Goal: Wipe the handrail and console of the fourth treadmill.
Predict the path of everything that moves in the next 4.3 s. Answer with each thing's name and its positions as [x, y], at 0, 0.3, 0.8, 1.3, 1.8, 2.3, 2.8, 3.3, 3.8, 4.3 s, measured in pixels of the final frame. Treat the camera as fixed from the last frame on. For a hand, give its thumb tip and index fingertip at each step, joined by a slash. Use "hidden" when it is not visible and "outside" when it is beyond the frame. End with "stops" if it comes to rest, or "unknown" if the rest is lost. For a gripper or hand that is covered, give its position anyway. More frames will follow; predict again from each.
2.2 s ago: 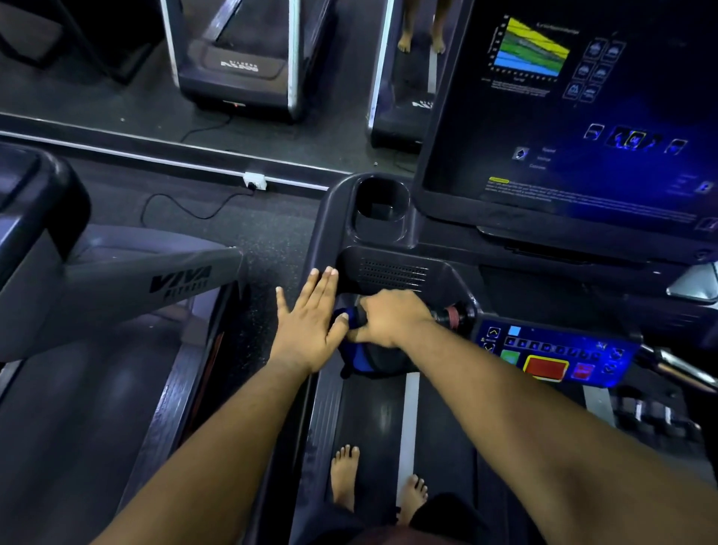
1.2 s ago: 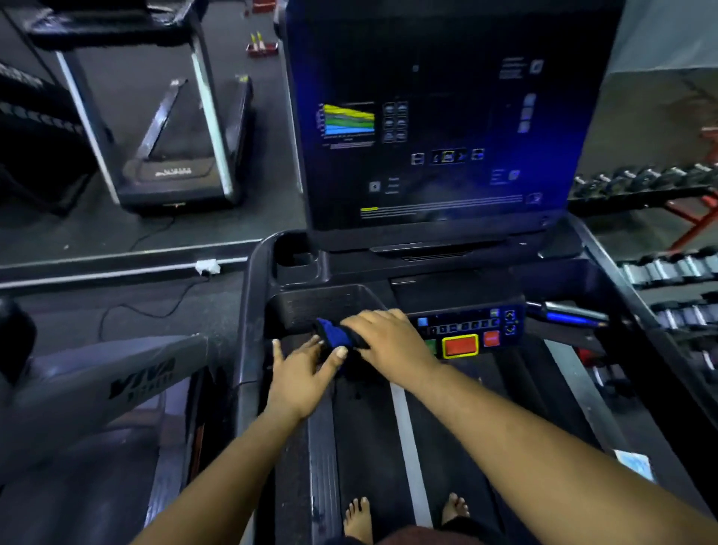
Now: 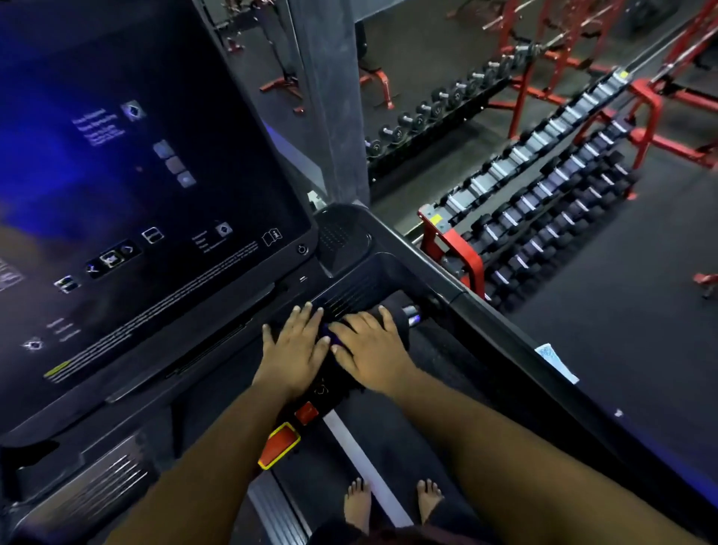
black and blue towel: [376, 318] [364, 333] [367, 317] [368, 342] [438, 384] outside [708, 531] [660, 504] [563, 413] [501, 356]
left hand: [326, 336]/[318, 307] [321, 334]/[320, 302] [324, 333]/[323, 301] [330, 333]/[324, 305] [459, 407]/[447, 383] [672, 528]/[688, 526] [645, 527]/[622, 510] [545, 444]/[537, 386] [473, 384]/[477, 332] [413, 341]/[423, 300]
right hand: [334, 348]/[334, 332] [339, 334]/[351, 329] [342, 337]/[353, 312] [375, 330]/[387, 338] [425, 422]/[476, 362] outside outside/[710, 507] [650, 511]/[659, 452] [561, 426]/[570, 375] [507, 381]/[478, 334]

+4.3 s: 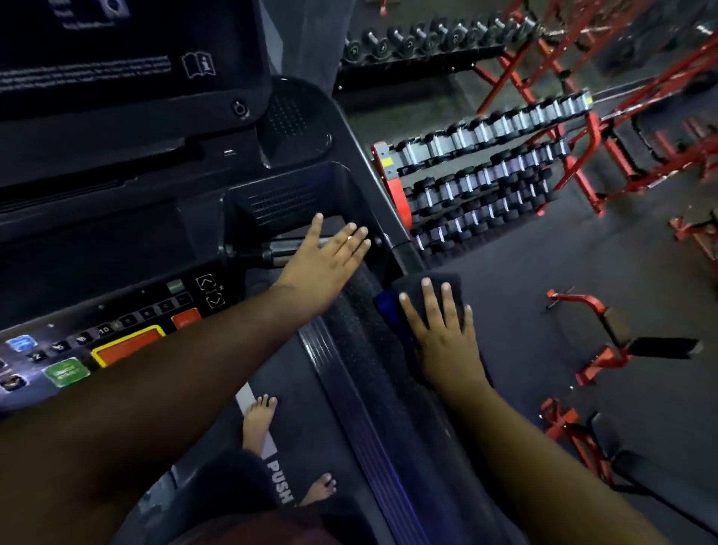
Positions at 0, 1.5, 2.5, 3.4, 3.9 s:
black and blue towel: [421, 315] [449, 367] [508, 497] [538, 539] outside
left hand: [340, 274]/[367, 234] [382, 328]/[406, 275] [448, 440]/[471, 393] [509, 524]/[492, 468] [538, 533]/[492, 482]
right hand: [416, 339]/[409, 287] [438, 400]/[429, 350] [486, 477]/[479, 439] outside/[534, 514] outside/[549, 517]

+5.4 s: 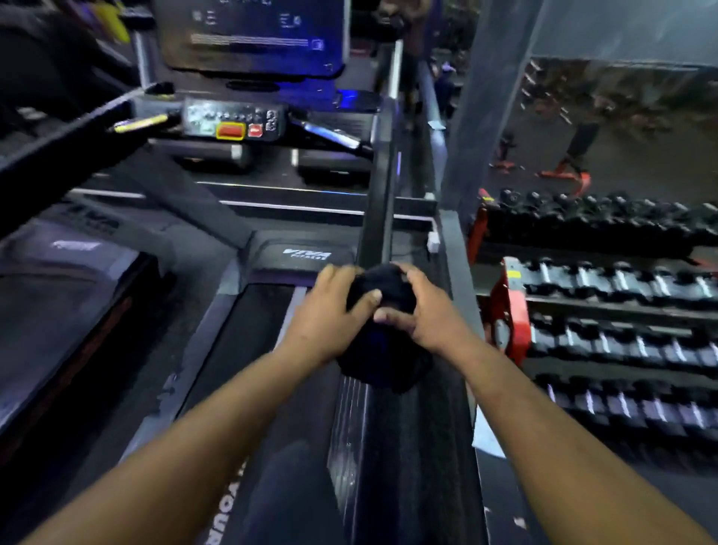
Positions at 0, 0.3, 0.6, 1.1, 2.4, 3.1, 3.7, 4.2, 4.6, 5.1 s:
black and blue towel: [384, 328] [404, 348] [387, 324] [388, 299] [388, 215] [389, 167] [393, 155] [396, 151] [402, 167] [375, 175]
left hand: [375, 295]/[363, 281] [390, 315]/[387, 296] [373, 281]/[362, 280] [397, 262]/[378, 235] [414, 227]/[368, 204] [419, 199]/[382, 171] [420, 201]/[384, 173] [419, 200]/[382, 171] [419, 199]/[381, 170] [404, 187]/[363, 163]
right hand: [371, 314]/[390, 272] [422, 306]/[435, 297] [392, 315]/[396, 275] [386, 291]/[391, 253] [379, 230]/[394, 199] [386, 174]/[392, 153] [395, 155]/[399, 144] [391, 164]/[394, 147] [399, 173]/[402, 171] [372, 173]/[370, 161]

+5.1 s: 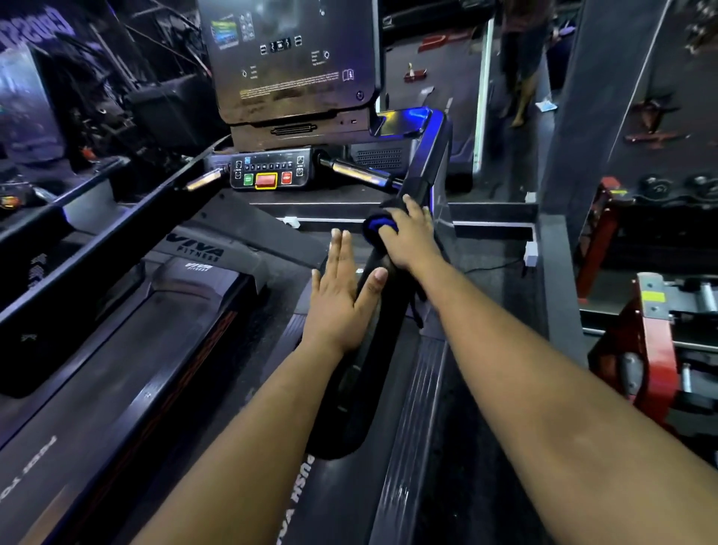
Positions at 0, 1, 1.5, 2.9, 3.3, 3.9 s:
black and blue towel: [389, 227] [401, 281] [417, 179] [425, 153] [412, 190] [347, 359]
left hand: [381, 272]/[346, 234] [388, 300]/[360, 266] [427, 193]/[391, 176] [423, 165]/[376, 148] [407, 199]/[372, 175] [358, 366]/[319, 335]
right hand: [383, 227]/[386, 209] [404, 291]/[415, 256] [414, 162]/[411, 146] [423, 147]/[414, 138] [414, 190]/[403, 176] [347, 362]/[340, 320]

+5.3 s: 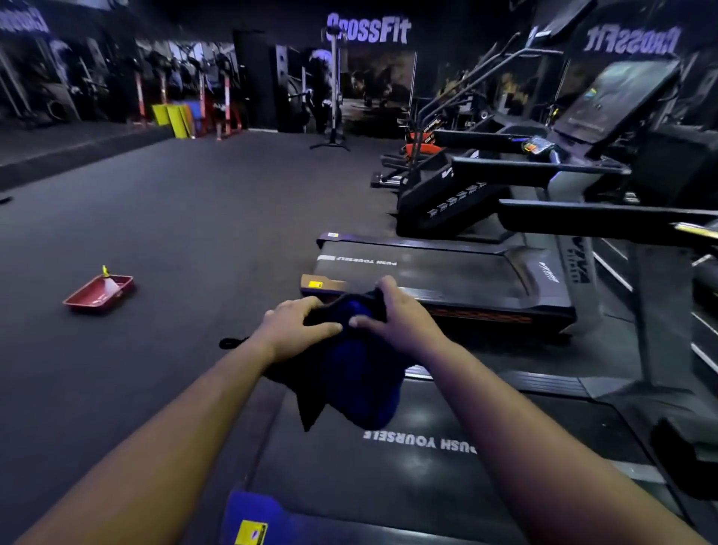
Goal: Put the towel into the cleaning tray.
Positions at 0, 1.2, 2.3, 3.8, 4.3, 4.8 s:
black and blue towel: [342, 360] [96, 372] [14, 246] [53, 186] [47, 208] [62, 252]
left hand: [326, 324]/[315, 320] [56, 334]/[62, 335] outside/[10, 216] [38, 178]/[25, 180] [34, 211]/[30, 213] [52, 257]/[51, 258]
right hand: [350, 324]/[370, 300] [90, 306]/[112, 310] [24, 234]/[30, 228] [60, 173]/[69, 172] [62, 203]/[63, 204] [78, 247]/[74, 248]

